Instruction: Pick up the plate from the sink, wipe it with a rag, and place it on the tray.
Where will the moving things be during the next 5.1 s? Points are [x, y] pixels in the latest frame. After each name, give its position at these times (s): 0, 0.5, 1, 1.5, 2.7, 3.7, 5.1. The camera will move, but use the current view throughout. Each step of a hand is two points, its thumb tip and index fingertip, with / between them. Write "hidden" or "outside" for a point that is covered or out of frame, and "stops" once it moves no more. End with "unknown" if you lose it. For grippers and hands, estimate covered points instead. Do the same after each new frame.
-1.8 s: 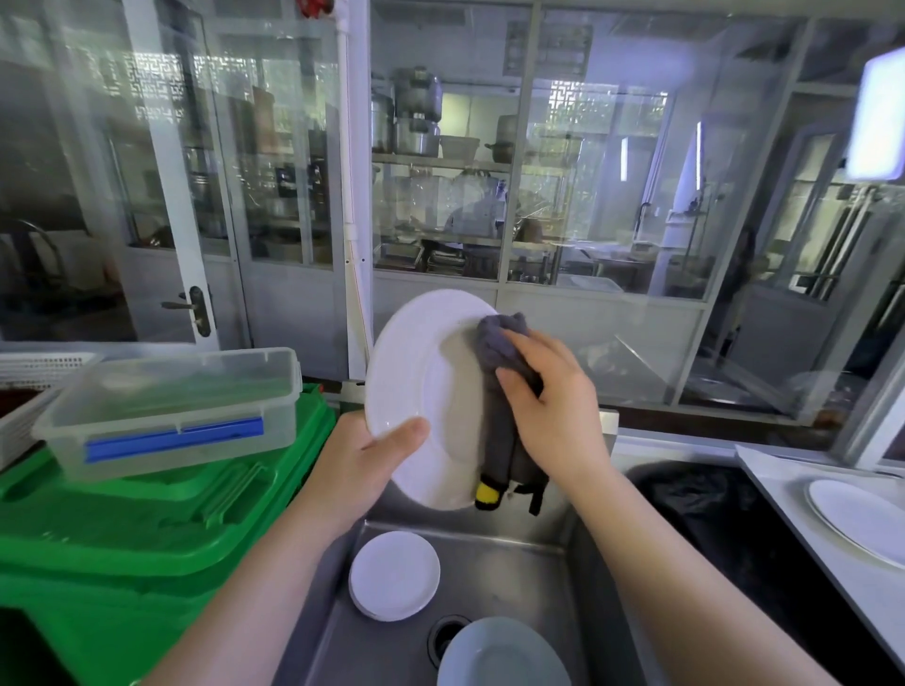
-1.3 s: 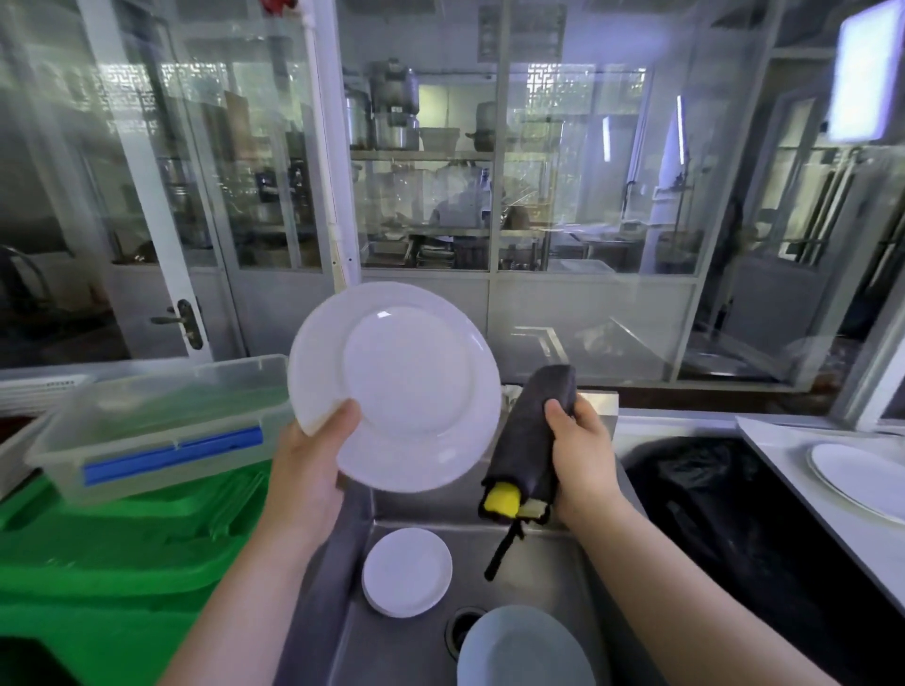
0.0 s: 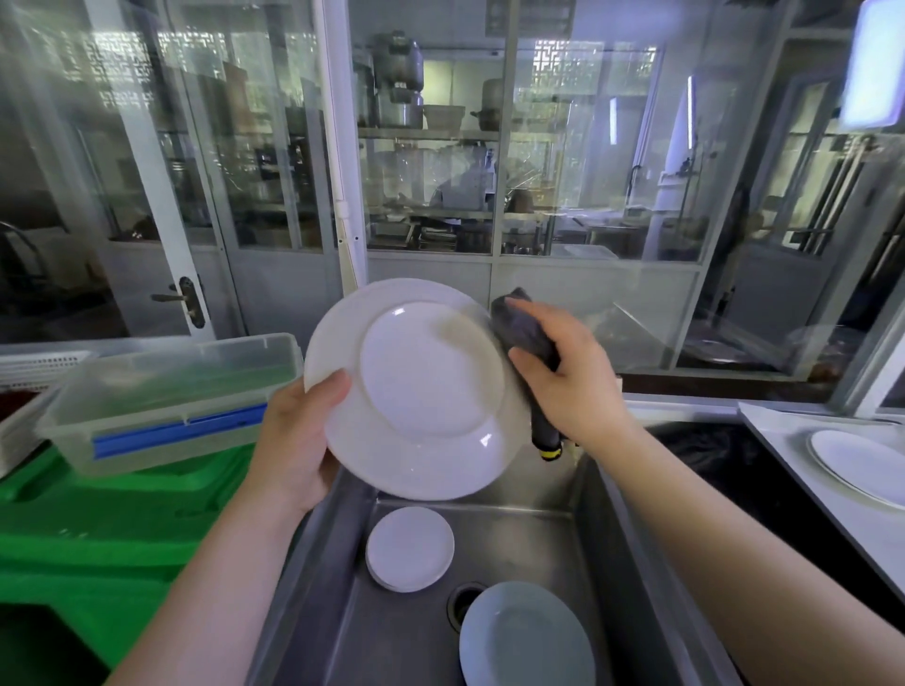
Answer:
white plate: [417, 389] [415, 361] [416, 367] [463, 377] [542, 570] [632, 572] [893, 475]
dark gray and yellow rag: [530, 361] [416, 434] [525, 429] [533, 460] [720, 648] outside outside
left hand: [346, 375]/[361, 363] [384, 401]/[402, 386] [357, 383]/[364, 368] [409, 411]/[417, 406] [517, 619]/[520, 566] [586, 588]/[599, 557] [877, 565]/[814, 487]
right hand: [514, 353]/[502, 304] [387, 443]/[399, 365] [524, 349]/[495, 373] [493, 426]/[495, 386] [723, 650]/[684, 606] [718, 611]/[698, 586] outside

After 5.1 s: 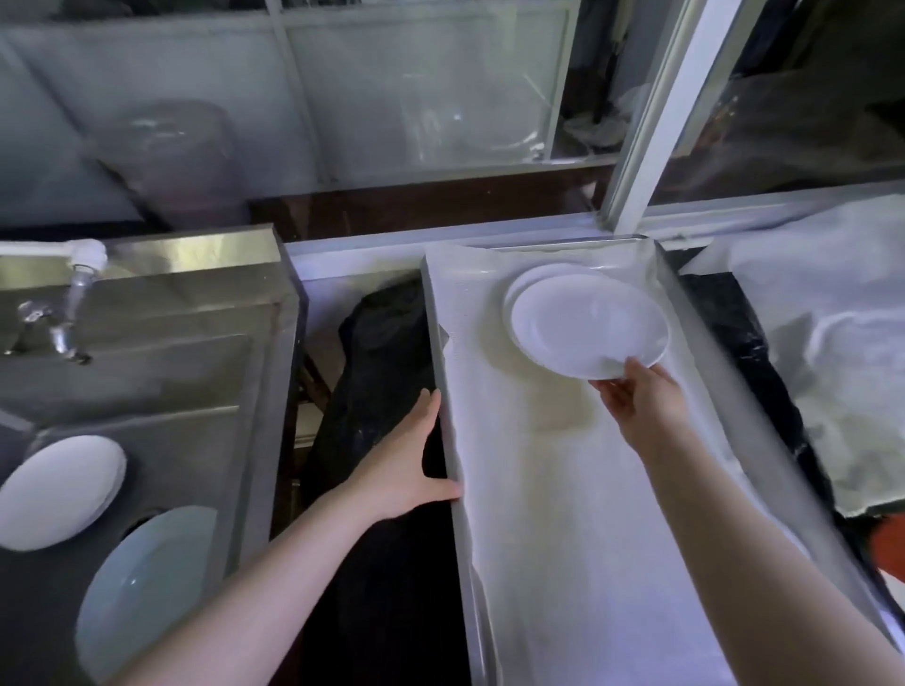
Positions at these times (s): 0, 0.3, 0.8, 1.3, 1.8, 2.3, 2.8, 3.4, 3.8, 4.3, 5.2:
white plate: [588, 325] [580, 316] [580, 317] [578, 319] [576, 309] stops
white plate: [58, 491] [58, 491] [58, 491] [58, 491] [58, 491] [58, 491] [58, 491] [58, 491] [58, 491] [69, 484] [37, 524]
left hand: [467, 487]/[436, 382] [467, 496]/[441, 389] [468, 495]/[443, 390] [468, 496]/[444, 392] [462, 488]/[441, 404] [253, 549]/[248, 467] outside outside outside outside outside
right hand: [623, 362]/[622, 355] [614, 350]/[613, 341] [622, 353]/[618, 352] [580, 369]/[584, 372] [557, 410]/[557, 395] [373, 492]/[375, 447] outside outside/[3, 613] [64, 532]/[55, 553] [66, 529]/[95, 527] [44, 552]/[66, 541]

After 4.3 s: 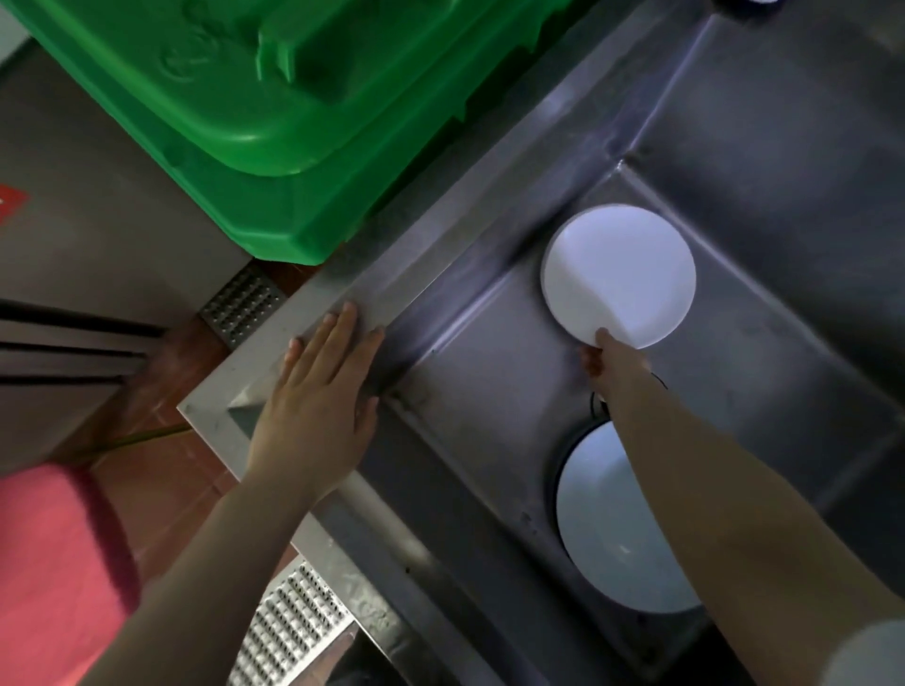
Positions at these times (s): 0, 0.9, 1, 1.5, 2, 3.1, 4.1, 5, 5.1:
white plate: [619, 276] [599, 321] [599, 329] [667, 344] hidden hidden hidden hidden hidden
left hand: [367, 406]/[371, 329] [380, 387]/[405, 350] [378, 390]/[403, 357] [358, 421]/[385, 331] unknown
right hand: [593, 331]/[599, 341] [600, 371]/[605, 363] [603, 387]/[612, 374] [770, 519]/[752, 538] unknown

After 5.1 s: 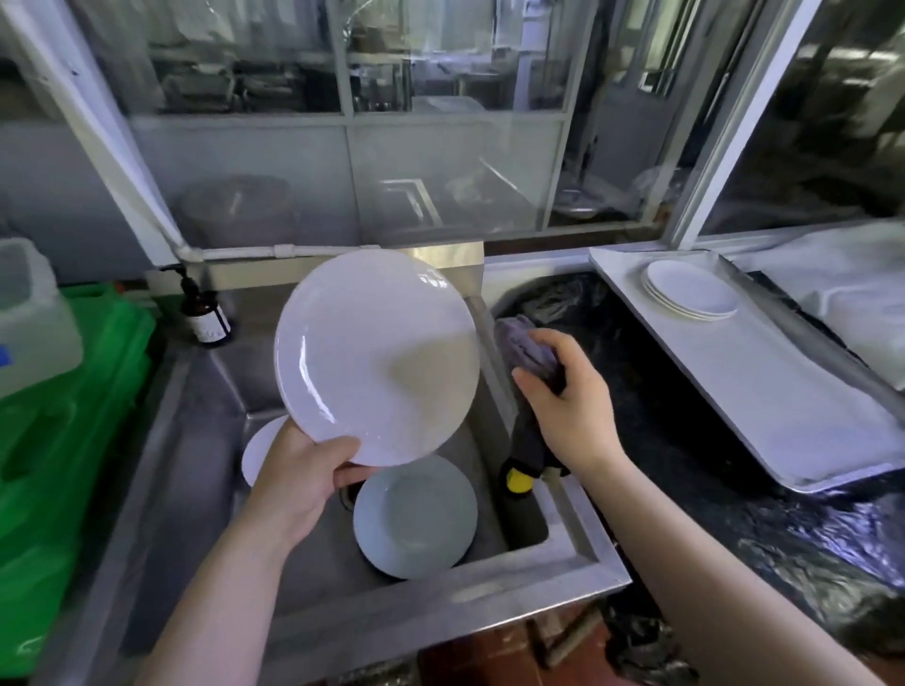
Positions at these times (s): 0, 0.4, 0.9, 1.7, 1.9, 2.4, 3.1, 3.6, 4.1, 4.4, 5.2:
white plate: [376, 356] [242, 294] [216, 303] [318, 301] [304, 301] [259, 285] [264, 308] [177, 305] [207, 297] [270, 279] [254, 306]
dark gray and yellow rag: [529, 393] [347, 308] [278, 309] [200, 259] [248, 219] [277, 196] [117, 353] [160, 409] [338, 307] [314, 276] [334, 298]
left hand: [362, 444]/[370, 395] [265, 415]/[265, 358] [250, 423]/[245, 350] [330, 415]/[335, 351] [321, 417]/[326, 349] [282, 405]/[273, 335] [298, 422]/[290, 368] [173, 396]/[225, 348] [194, 374]/[186, 325] [232, 366]/[228, 318] [130, 373]/[174, 347]
right hand: [517, 371]/[523, 336] [423, 331]/[376, 291] [364, 320]/[310, 273] [297, 256]/[216, 207] [310, 227]/[247, 167] [339, 208]/[278, 160] [242, 354]/[152, 318] [279, 392]/[187, 406] [376, 306]/[326, 267] [356, 240]/[341, 202] [328, 241]/[330, 228]

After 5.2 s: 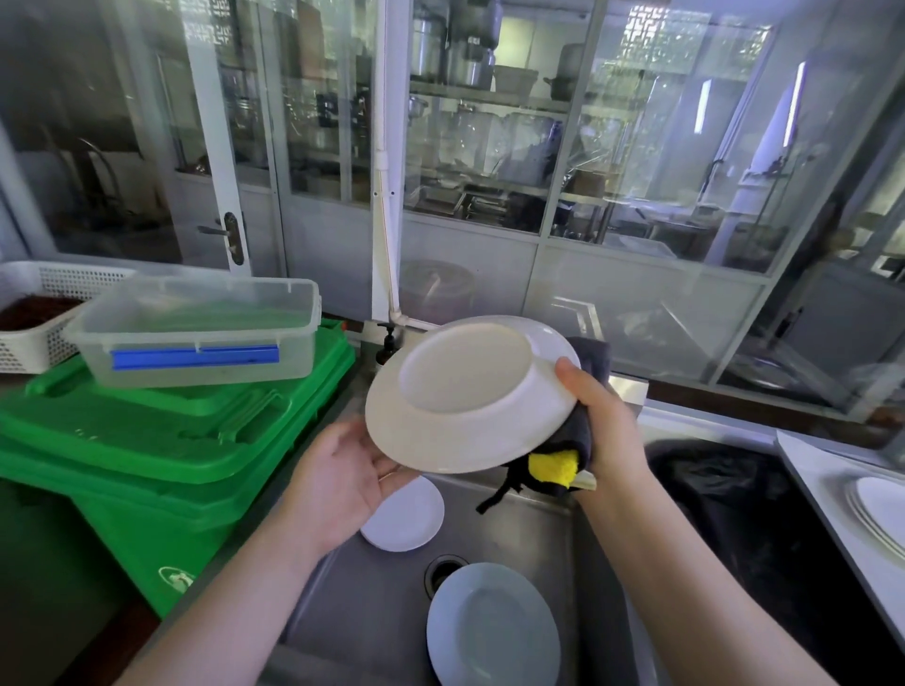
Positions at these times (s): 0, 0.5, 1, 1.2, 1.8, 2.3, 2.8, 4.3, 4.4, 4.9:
white plate: [472, 393] [433, 362] [403, 346] [396, 352] [458, 413] [449, 429] [453, 427] [415, 433] [413, 407] [404, 342]
dark gray and yellow rag: [566, 424] [557, 382] [417, 430] [455, 431] [489, 345] [470, 363] [463, 427] [556, 442] [558, 422] [414, 437]
left hand: [376, 410]/[404, 401] [371, 390]/[392, 363] [384, 385]/[398, 363] [373, 391]/[382, 365] [444, 437]/[433, 446] [426, 443]/[432, 449] [415, 441]/[433, 433] [338, 393]/[371, 382] [357, 384]/[370, 363] [388, 383]/[395, 359]
right hand: [549, 366]/[548, 353] [552, 364]/[555, 309] [441, 468]/[415, 429] [467, 451]/[444, 417] [500, 347]/[479, 296] [480, 365]/[452, 323] [477, 433]/[437, 388] [547, 391]/[543, 378] [553, 390]/[555, 360] [402, 445]/[416, 379]

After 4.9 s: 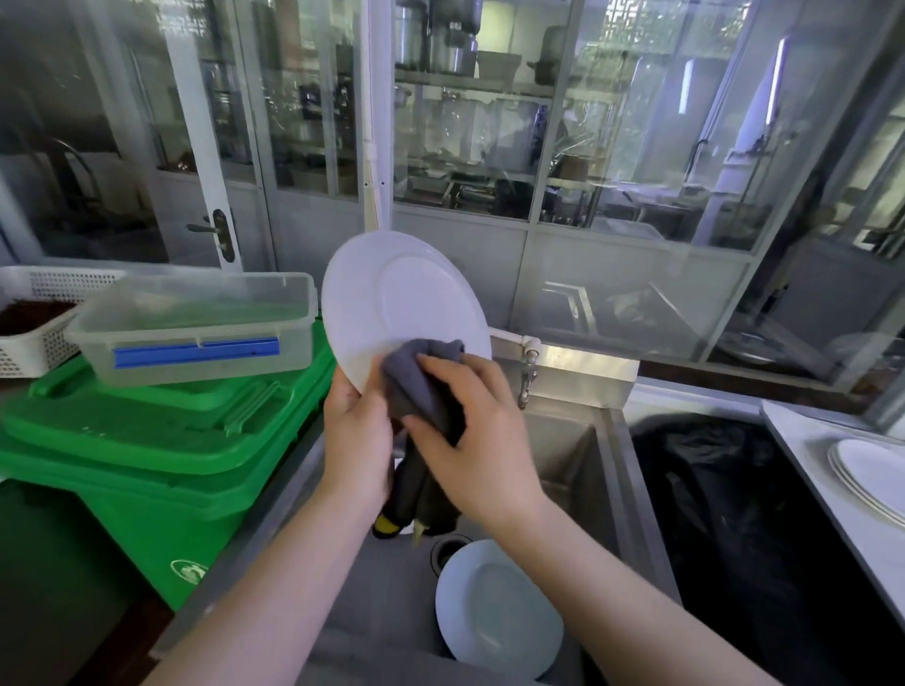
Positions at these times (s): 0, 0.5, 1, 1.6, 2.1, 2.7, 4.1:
white plate: [406, 322] [410, 363] [484, 403] [519, 389] [463, 440] [480, 474] [587, 545]
dark gray and yellow rag: [420, 410] [491, 414] [596, 474] [593, 465] [499, 487] [454, 422] outside
left hand: [393, 362]/[398, 338] [378, 379]/[378, 354] [432, 416]/[432, 382] [448, 422]/[445, 404] [426, 473]/[435, 424] [432, 518]/[458, 481] [550, 577]/[560, 538]
right hand: [409, 418]/[419, 356] [487, 429]/[477, 378] [590, 438]/[586, 424] [531, 443]/[537, 385] [535, 522]/[471, 469] [471, 449]/[430, 406] [683, 612]/[670, 593]

